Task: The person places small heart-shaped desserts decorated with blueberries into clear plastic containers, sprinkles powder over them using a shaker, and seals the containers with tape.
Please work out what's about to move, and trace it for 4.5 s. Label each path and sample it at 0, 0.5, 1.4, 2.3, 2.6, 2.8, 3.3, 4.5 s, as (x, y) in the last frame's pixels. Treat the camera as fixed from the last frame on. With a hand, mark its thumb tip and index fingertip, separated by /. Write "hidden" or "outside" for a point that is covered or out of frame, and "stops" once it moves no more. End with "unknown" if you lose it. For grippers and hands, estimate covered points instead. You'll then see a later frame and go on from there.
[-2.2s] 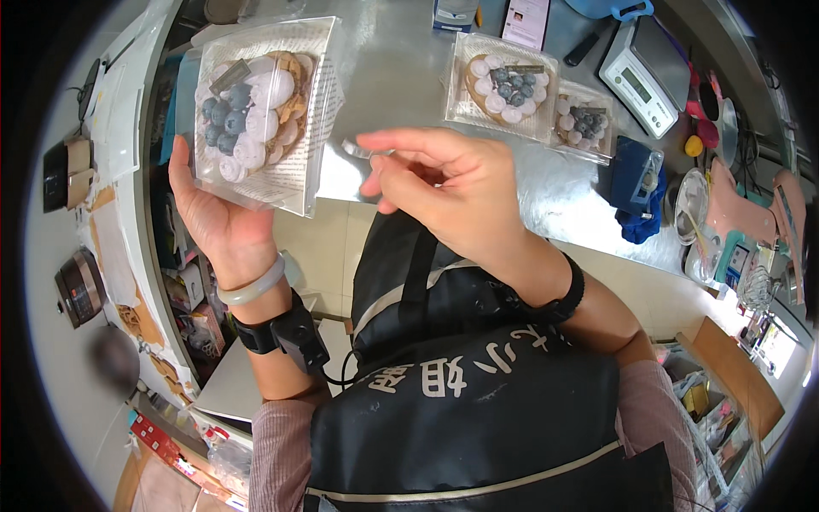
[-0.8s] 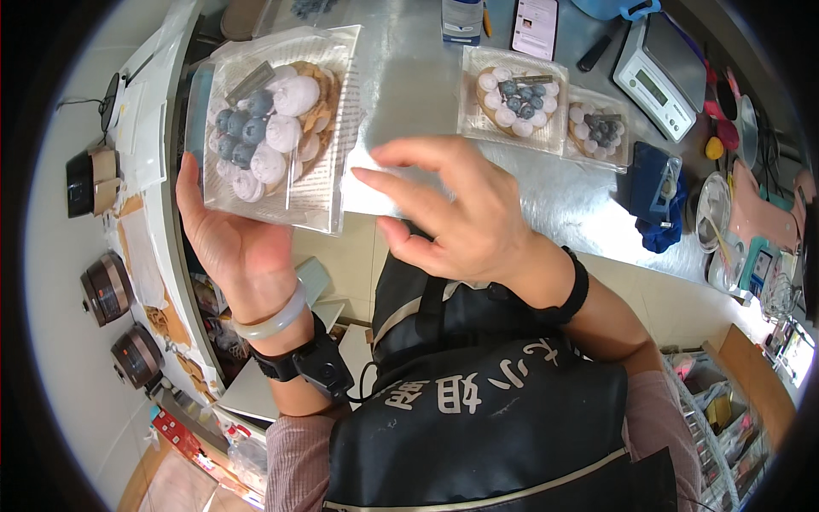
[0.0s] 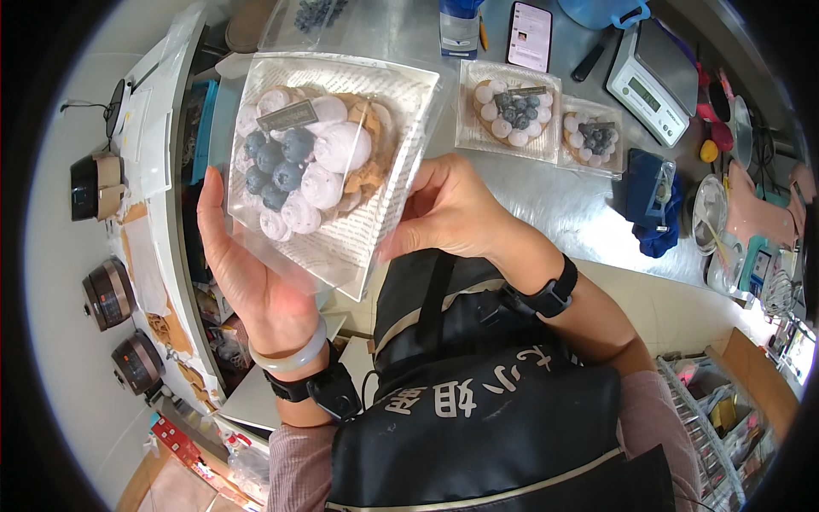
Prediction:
clear box with blueberry heart dessert: (320, 166) (330, 149) (372, 125) stops
clear box with blueberry heart dessert: (511, 111) (511, 111) (531, 160) (511, 191) (517, 201) (541, 212) (590, 224) (583, 300)
left hand: (206, 178)/(246, 139) (281, 158)/(303, 142) (467, 139)/(480, 139) (466, 168)/(453, 141) (468, 171)/(459, 144) (502, 184)/(488, 154) (515, 208)/(496, 162) (546, 299)/(562, 231)
right hand: (375, 251)/(370, 219) (512, 176)/(520, 183) (561, 182)/(550, 176) (657, 233)/(653, 225) (642, 235)/(642, 234) (657, 231)/(659, 211) (627, 224)/(641, 189) (662, 226)/(657, 220)

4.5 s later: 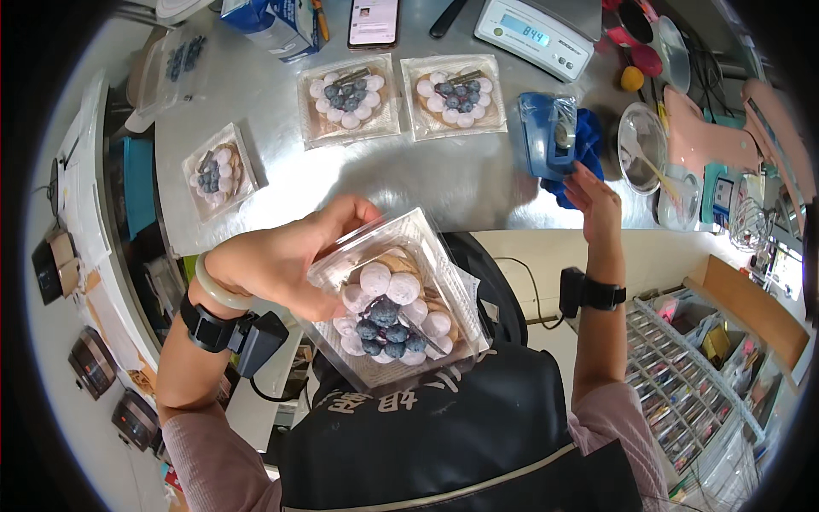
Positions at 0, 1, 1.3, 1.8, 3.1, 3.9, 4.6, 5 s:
clear box with blueberry heart dessert: (394, 307) (382, 290) (300, 306) (295, 308) (186, 196) (191, 184) stops
clear box with blueberry heart dessert: (348, 99) (348, 99) (348, 99) (348, 99) (346, 106) (355, 147) (350, 151) (321, 142)
left hand: (348, 313)/(388, 222) (377, 304)/(386, 208) (306, 335)/(341, 236) (303, 338)/(335, 231) (175, 212)/(187, 193) (342, 159)/(327, 164) (323, 160)/(327, 150) (260, 172)/(287, 147)
right hand: (579, 174)/(575, 168) (420, 170)/(384, 146) (304, 188)/(268, 179) (298, 242)/(291, 221) (344, 112)/(348, 59) (582, 172)/(585, 168) (573, 185)/(571, 183) (546, 194)/(548, 196)

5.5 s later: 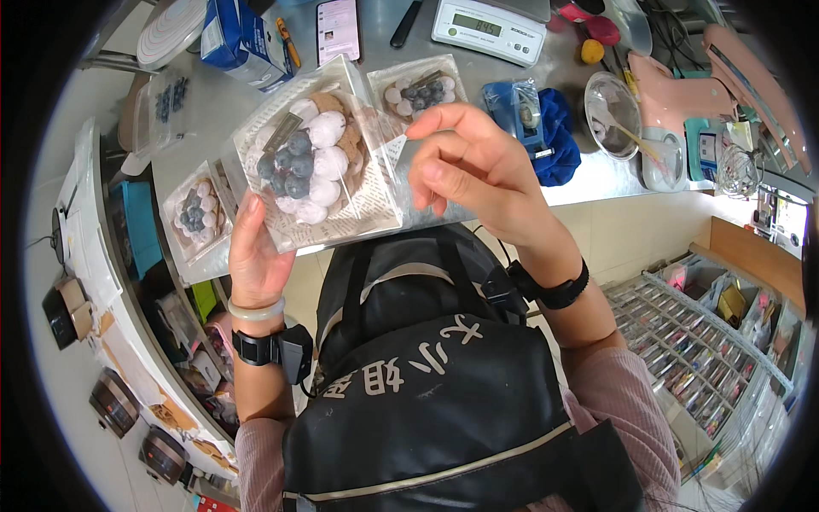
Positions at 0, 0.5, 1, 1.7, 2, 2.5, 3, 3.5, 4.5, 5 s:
clear box with blueberry heart dessert: (311, 160) (304, 162) (321, 142) (314, 134) (290, 114) (282, 114) (284, 111) (272, 112) (169, 237) (175, 223)
left hand: (254, 193)/(288, 155) (241, 205)/(271, 164) (256, 186)/(296, 148) (279, 175)/(283, 137) (252, 158)/(263, 131) (220, 151)/(246, 129) (213, 140)/(246, 114) (207, 151)/(247, 117) (142, 253)/(164, 230) (154, 234)/(161, 221)
right hand: (427, 167)/(410, 132) (393, 161)/(366, 176) (374, 161)/(410, 96) (540, 141)/(546, 139) (543, 144)/(542, 146) (534, 163)/(534, 166) (469, 164)/(473, 122) (374, 134)/(422, 106) (205, 205)/(217, 170) (203, 226)/(229, 186)

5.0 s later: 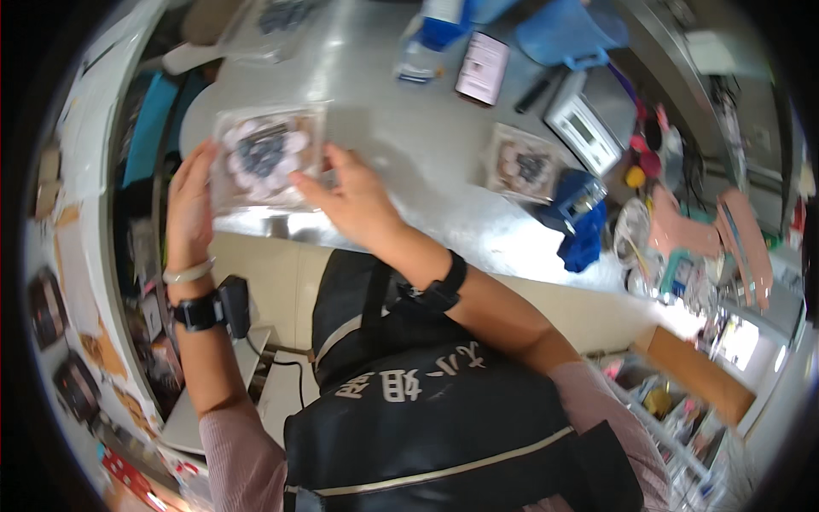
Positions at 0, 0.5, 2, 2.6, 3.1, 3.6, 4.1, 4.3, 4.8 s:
clear box with blueberry heart dessert: (525, 165) (512, 165) (457, 180) (531, 131) (569, 155) (581, 153) (579, 157) (525, 200) (452, 313)
left hand: (209, 150)/(218, 140) (393, 153)/(387, 118) (463, 182)/(442, 177) (533, 122)/(513, 116) (578, 145)/(560, 136) (590, 135)/(569, 122) (588, 148)/(565, 130) (538, 194)/(518, 156) (473, 316)/(471, 256)
right hand: (302, 179)/(332, 150) (521, 156)/(556, 153) (556, 234)/(550, 233) (567, 227)/(589, 204) (582, 218)/(596, 231) (578, 213)/(591, 212) (568, 232)/(558, 228) (558, 238)/(552, 234) (565, 251)/(560, 218)

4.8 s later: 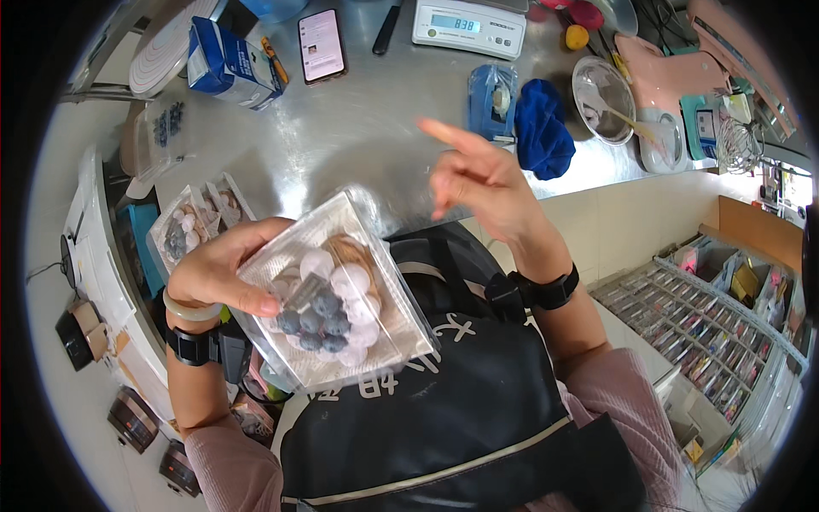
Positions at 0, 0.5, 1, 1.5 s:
clear box with blueberry heart dessert: (330, 301) (347, 314) (285, 309) (173, 253)
left hand: (275, 310)/(311, 241) (300, 332)/(333, 256) (240, 338)/(258, 267) (132, 268)/(149, 248)
right hand: (446, 172)/(429, 136) (374, 248)/(357, 193) (281, 211)/(275, 224) (162, 247)/(175, 202)

